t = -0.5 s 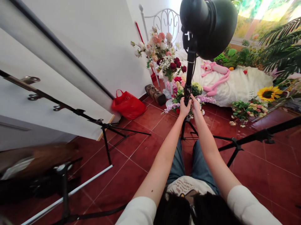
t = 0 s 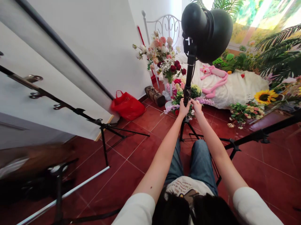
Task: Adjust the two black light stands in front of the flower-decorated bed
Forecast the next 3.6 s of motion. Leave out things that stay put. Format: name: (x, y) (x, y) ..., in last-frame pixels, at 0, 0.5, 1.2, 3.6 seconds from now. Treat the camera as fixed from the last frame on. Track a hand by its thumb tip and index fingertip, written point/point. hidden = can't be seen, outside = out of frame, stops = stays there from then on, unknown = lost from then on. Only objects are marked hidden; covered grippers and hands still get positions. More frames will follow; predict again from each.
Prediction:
black light stand with lamp head: (259, 135) (259, 135) (269, 129) (276, 124)
left hand: (190, 100)/(187, 100) (190, 108)/(184, 104) (275, 125)/(272, 130) unknown
right hand: (190, 98)/(193, 103) (231, 135)/(233, 137) (266, 138)/(264, 141) (265, 132)/(265, 125)

